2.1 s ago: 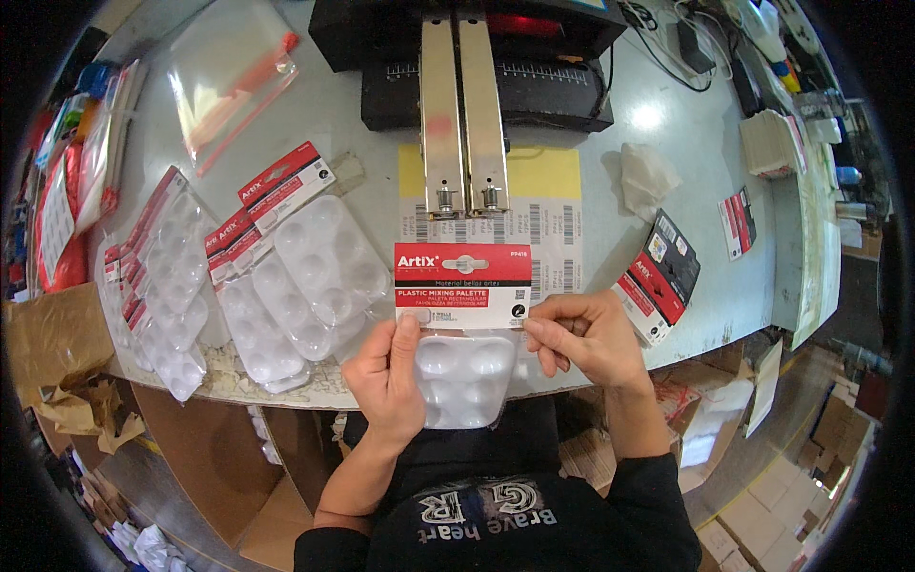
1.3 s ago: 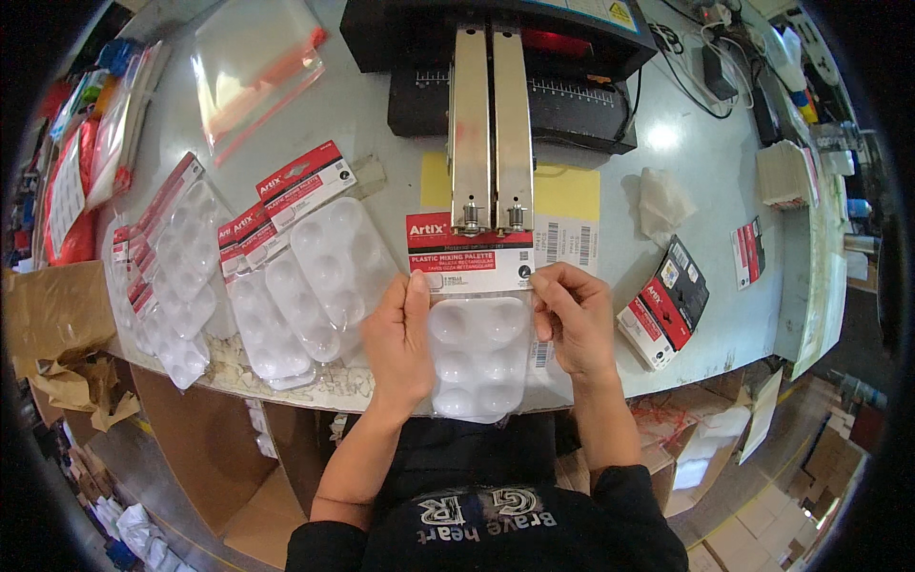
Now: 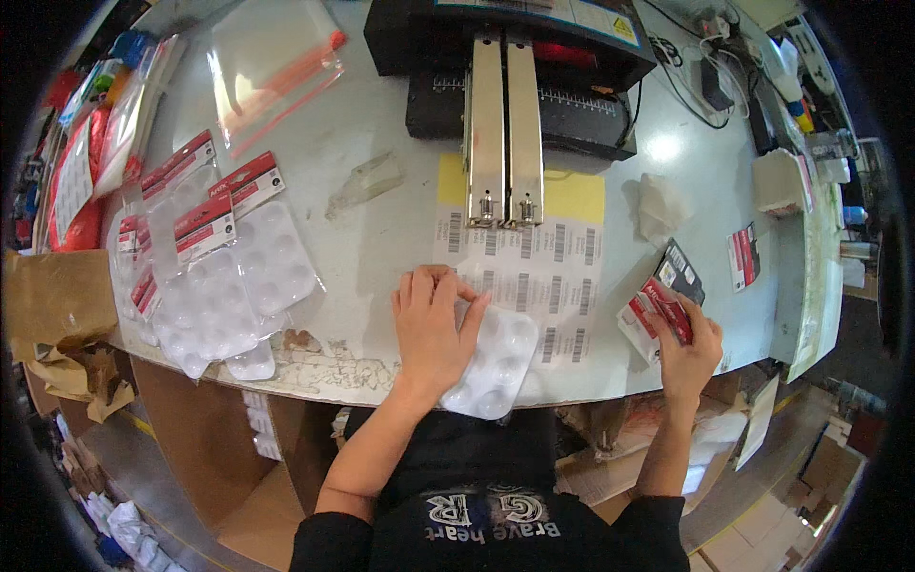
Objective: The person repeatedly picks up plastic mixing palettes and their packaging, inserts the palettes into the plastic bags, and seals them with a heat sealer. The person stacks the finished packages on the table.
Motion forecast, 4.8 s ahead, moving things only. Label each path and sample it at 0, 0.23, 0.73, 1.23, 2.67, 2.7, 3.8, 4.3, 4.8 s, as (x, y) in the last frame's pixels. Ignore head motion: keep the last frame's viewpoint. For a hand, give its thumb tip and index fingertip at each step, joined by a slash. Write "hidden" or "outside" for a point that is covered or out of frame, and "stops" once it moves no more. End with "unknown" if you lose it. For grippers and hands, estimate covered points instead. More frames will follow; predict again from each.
bagged white palette: (489, 360) (496, 367) (493, 383) (489, 379) (288, 290) stops
red Artix header card: (658, 315) (608, 302) (537, 314) (516, 306) (283, 205) stops
bagged white palette: hidden hidden hidden hidden (488, 358) (489, 358) (484, 387) (492, 385) (470, 378)
red Artix header card: hidden hidden hidden hidden (658, 302) (659, 303) (531, 308) (523, 313) (482, 287)
left hand: (467, 306)/(454, 294) (483, 332)/(483, 332) (484, 339)/(484, 340) (460, 329)/(462, 331) (446, 294)/(434, 277) (472, 304)/(464, 287) (476, 337)/(485, 339) (468, 332)/(469, 334) (423, 314)/(432, 319)
right hand: (653, 326)/(675, 301) (591, 324)/(615, 280) (521, 320)/(541, 299) (562, 281)/(558, 290) (641, 318)/(682, 266) (643, 315)/(683, 264) (508, 312)/(536, 293) (537, 288)/(545, 282) (536, 328)/(535, 334)

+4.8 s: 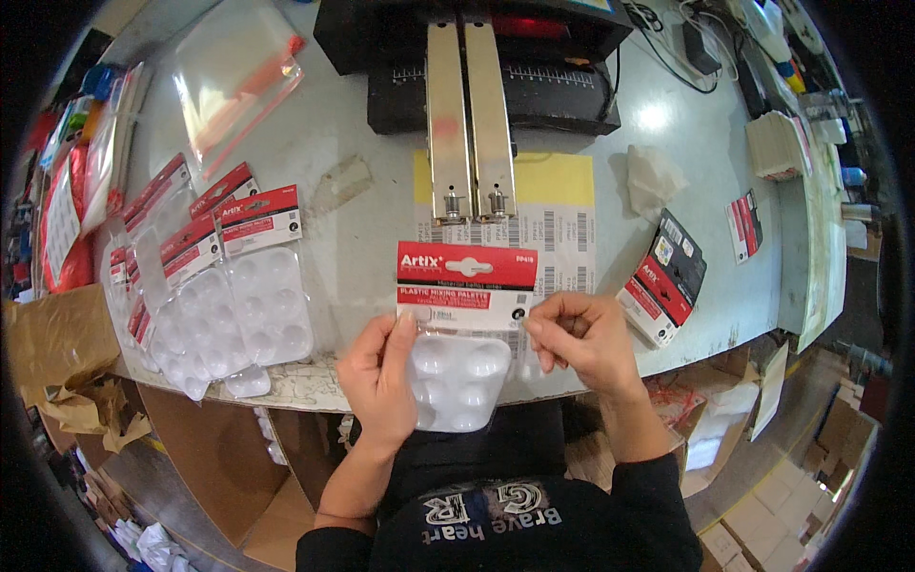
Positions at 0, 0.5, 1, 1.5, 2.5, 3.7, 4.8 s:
bagged white palette: (460, 380) (464, 358) (470, 350) (468, 335) (245, 302) hidden hidden
red Artix header card: (465, 285) (460, 266) (457, 238) (456, 224) (225, 223) hidden hidden
left hand: (405, 319)/(416, 323) (411, 291)/(419, 315) (391, 249)/(400, 282) (410, 249)/(416, 274) (285, 301)/(257, 251) (636, 473)/(677, 461) (676, 439)/(692, 429)
right hand: (526, 323)/(526, 328) (523, 287)/(526, 297) (536, 244)/(535, 250) (519, 243)/(516, 243) (612, 306)/(672, 234) (417, 473)/(419, 470) (435, 424)/(440, 440)

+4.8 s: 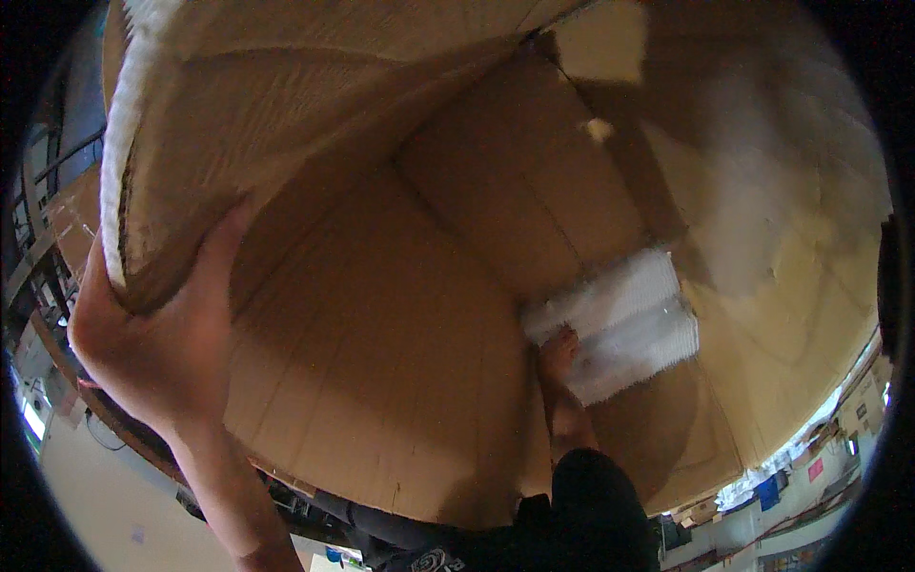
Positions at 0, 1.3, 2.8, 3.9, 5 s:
stack of bagged white palettes: (593, 297) (586, 303) (570, 286) outside (362, 545)
left hand: (228, 215)/(158, 197) (142, 218)/(90, 218) (178, 199)/(135, 179) outside (381, 562)/(355, 527)
right hand: (540, 339)/(568, 327) (547, 338)/(564, 317) (537, 304)/(547, 291) outside (324, 536)/(279, 538)

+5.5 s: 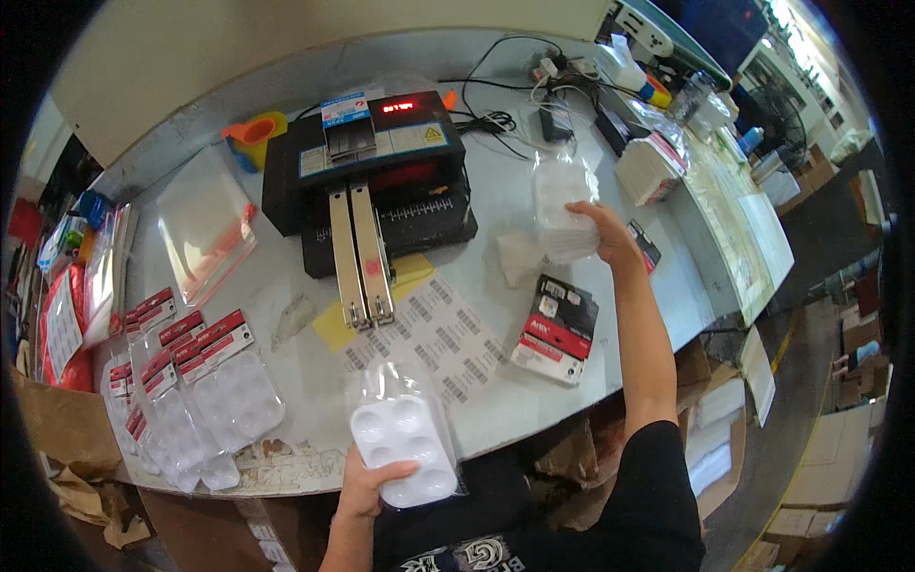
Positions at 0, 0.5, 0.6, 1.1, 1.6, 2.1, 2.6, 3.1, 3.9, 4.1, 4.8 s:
stack of bagged white palettes: (405, 446) (415, 455) (419, 457) (424, 446) (412, 437) stops
stack of bagged white palettes: (565, 207) (539, 192) stops
bagged white palette: hidden hidden hidden hidden (420, 452) (414, 450) (411, 484) (407, 496) (409, 503) (414, 487) (410, 517)
red Artix header card: hidden hidden (557, 332) (559, 333) (548, 340) (547, 305) (465, 437) (479, 473) (508, 367) (422, 408) (554, 383)
left hand: (409, 470)/(395, 425) (427, 469)/(387, 432) (421, 469)/(379, 431) (378, 411)/(360, 409) (369, 415)/(359, 414) (379, 416)/(369, 415) (391, 458)/(391, 448) (370, 464)/(374, 469) (379, 458)/(392, 446) (381, 446)/(402, 435) (400, 528)/(406, 517)
right hand: (573, 200)/(570, 197) (566, 308)/(589, 256) (558, 358)/(576, 289) (548, 355)/(574, 290) (551, 331)/(560, 307) (545, 315)/(546, 282) (457, 455)/(452, 435) (485, 489)/(471, 472) (482, 397)/(481, 329) (426, 427)/(421, 392) (558, 384)/(551, 336)

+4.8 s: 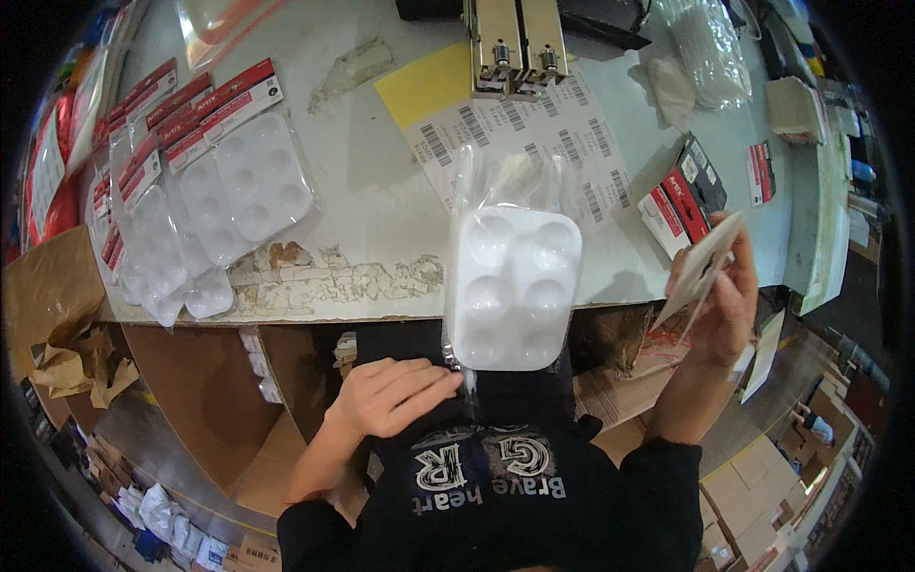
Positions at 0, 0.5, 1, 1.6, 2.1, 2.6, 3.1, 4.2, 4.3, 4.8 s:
bagged white palette: (474, 384) (454, 399) (513, 377) (518, 328) (515, 317) (488, 318) (473, 301) (306, 194) stops
red Artix header card: (701, 272) (709, 378) (618, 380) (626, 168) (616, 173) (548, 173) (493, 144) (280, 64) stops
bagged white palette: hidden hidden hidden hidden hidden hidden hidden (517, 292) (517, 292) (530, 311)
left hand: (436, 387)/(450, 377) (444, 414)/(440, 420) (509, 300)/(516, 278) (510, 246)/(520, 231) (497, 234)/(500, 233) (427, 223)/(440, 224) (394, 208)/(409, 206) (277, 141)/(265, 144) (402, 211)/(374, 197) (498, 252)/(497, 243)
right hand: (713, 278)/(706, 211) (714, 332)/(726, 270) (605, 307)/(609, 240) (593, 184)/(600, 135) (566, 209)/(596, 175) (589, 155)/(589, 138) (572, 229)/(559, 227) (651, 212)/(702, 154) (653, 229)/(706, 172) (667, 234)/(669, 173)

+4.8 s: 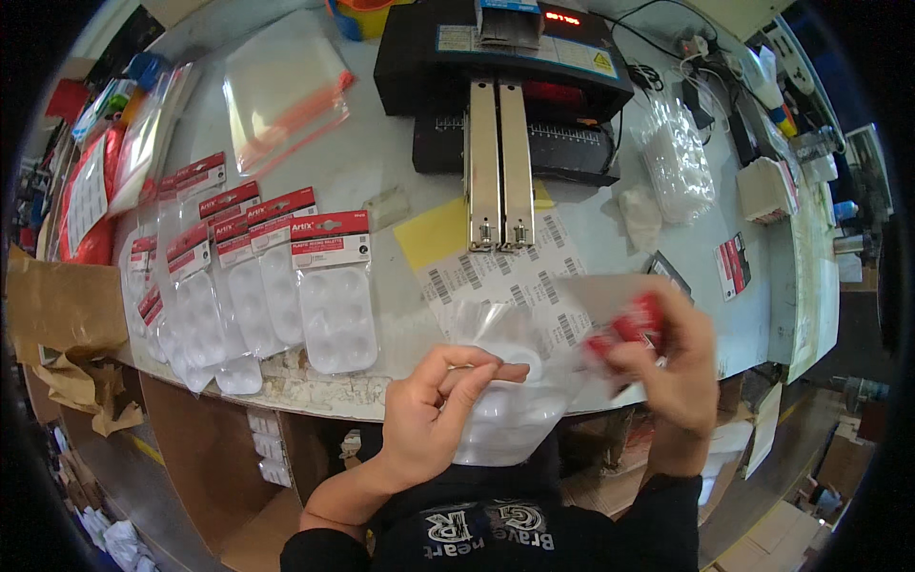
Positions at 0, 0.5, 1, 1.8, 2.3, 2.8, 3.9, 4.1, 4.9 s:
bagged white palette: (508, 418) (503, 424) (476, 408) (483, 338) (335, 317) stops
red Artix header card: (618, 326) (536, 348) (479, 308) (479, 234) (318, 237) stops
bagged white palette: hidden hidden hidden hidden (493, 401) (506, 409) (471, 415) (469, 410) (478, 334)
red Artix header card: hidden hidden hidden (649, 322) (645, 317) (642, 325) (494, 319) (489, 314) (480, 232)
left hand: (480, 375)/(481, 368) (486, 376)/(486, 370) (420, 342)/(429, 343) (434, 259)/(441, 274) (393, 331)/(367, 301) (474, 371)/(481, 360) (431, 345)/(439, 344) (428, 340)/(439, 340) (430, 255)/(437, 275)
right hand: (608, 356)/(613, 307) (517, 355)/(560, 342) (552, 340)/(543, 343) (533, 264)/(529, 274) (626, 342)/(671, 278) (622, 343)/(648, 295) (548, 353)/(543, 360) (547, 351)/(540, 365) (533, 260)/(531, 272)

